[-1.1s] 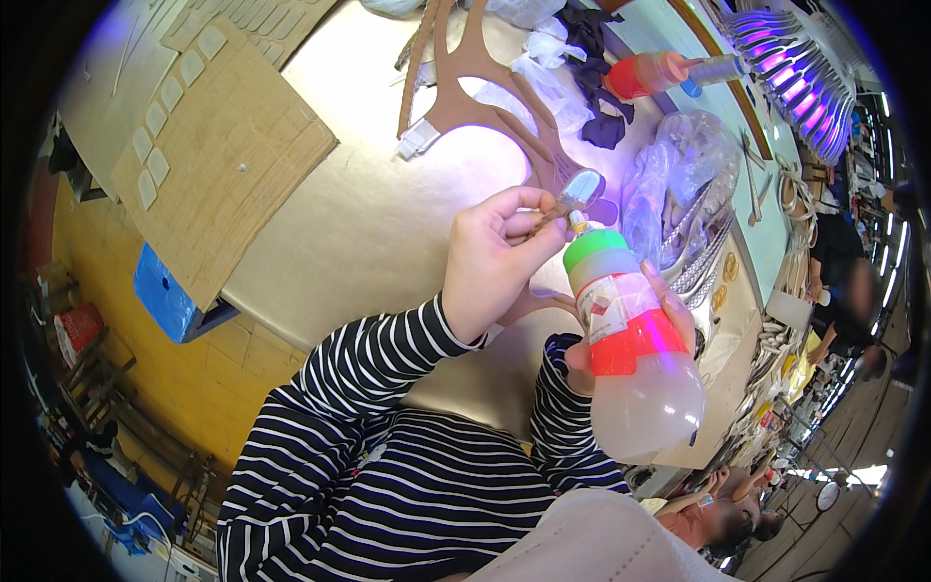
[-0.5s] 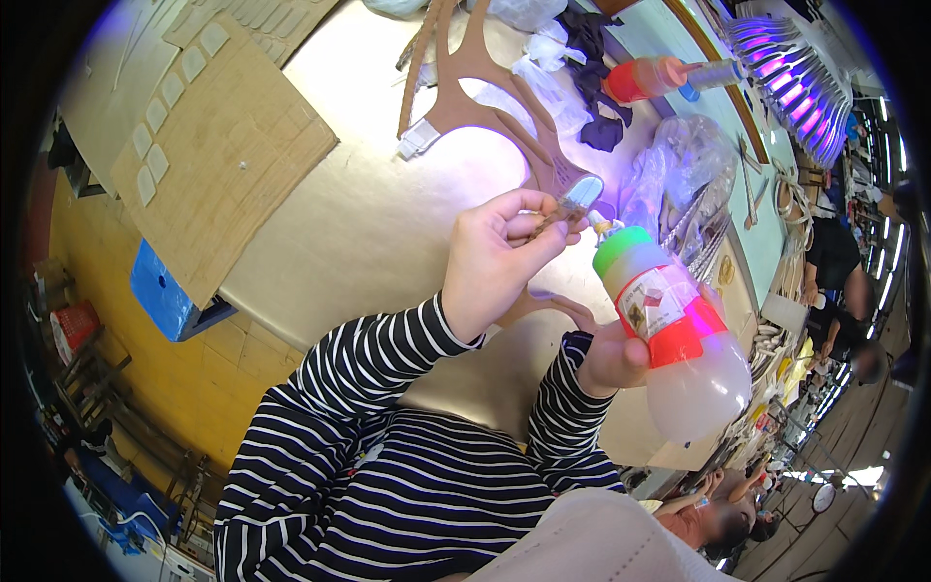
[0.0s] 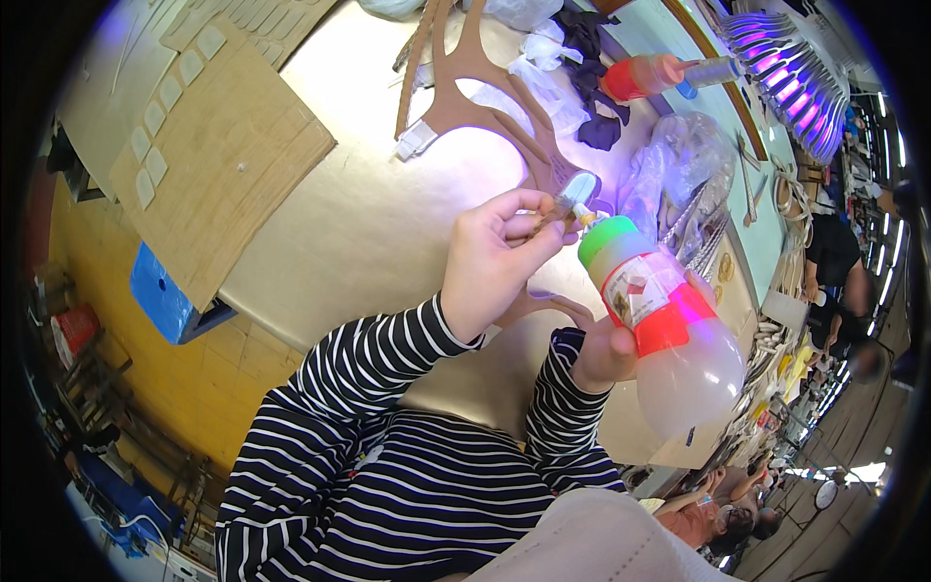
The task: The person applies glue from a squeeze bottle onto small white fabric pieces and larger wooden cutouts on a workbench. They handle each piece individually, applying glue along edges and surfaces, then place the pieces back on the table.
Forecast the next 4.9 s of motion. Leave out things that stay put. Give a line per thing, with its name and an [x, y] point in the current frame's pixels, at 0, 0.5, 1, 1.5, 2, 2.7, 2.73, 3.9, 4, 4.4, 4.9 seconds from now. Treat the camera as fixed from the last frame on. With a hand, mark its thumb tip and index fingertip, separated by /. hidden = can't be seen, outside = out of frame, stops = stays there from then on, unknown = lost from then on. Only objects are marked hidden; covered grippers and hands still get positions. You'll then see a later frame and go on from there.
glue squeeze bottle with green cap and red tape: [659, 316] [635, 334] [613, 339] [657, 339] [613, 328] [615, 325] [621, 324] [631, 335] [617, 335] [637, 332] [659, 305]
left hand: [562, 227]/[562, 211] [562, 225]/[562, 212] [559, 229]/[557, 210] [559, 219]/[560, 195] [562, 227]/[560, 200] [559, 227]/[557, 198] [558, 226]/[557, 197] [562, 226]/[561, 198] [563, 226]/[562, 204] [563, 229]/[561, 205] [561, 226]/[561, 193]
right hand: [587, 355]/[710, 272] [573, 383]/[679, 301] [539, 369]/[664, 307] [600, 380]/[703, 312] [508, 353]/[643, 305] [515, 342]/[659, 303] [522, 338]/[664, 301] [526, 340]/[669, 307] [523, 367]/[659, 305] [572, 373]/[680, 289] [618, 328]/[698, 265]

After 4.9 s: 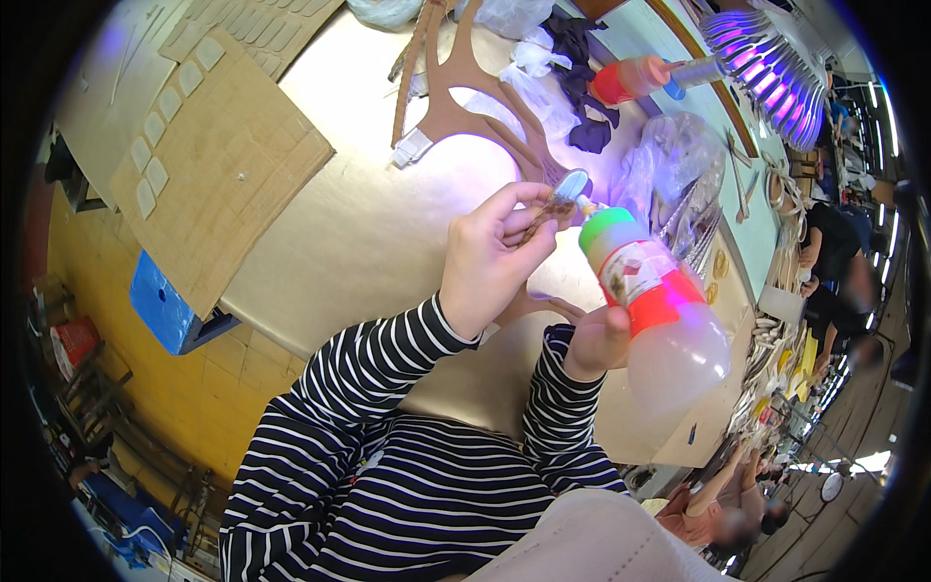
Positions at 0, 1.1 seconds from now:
glue squeeze bottle with green cap and red tape: [652, 300] [664, 280]
right hand: [611, 322]/[689, 259] [631, 312]/[701, 245]

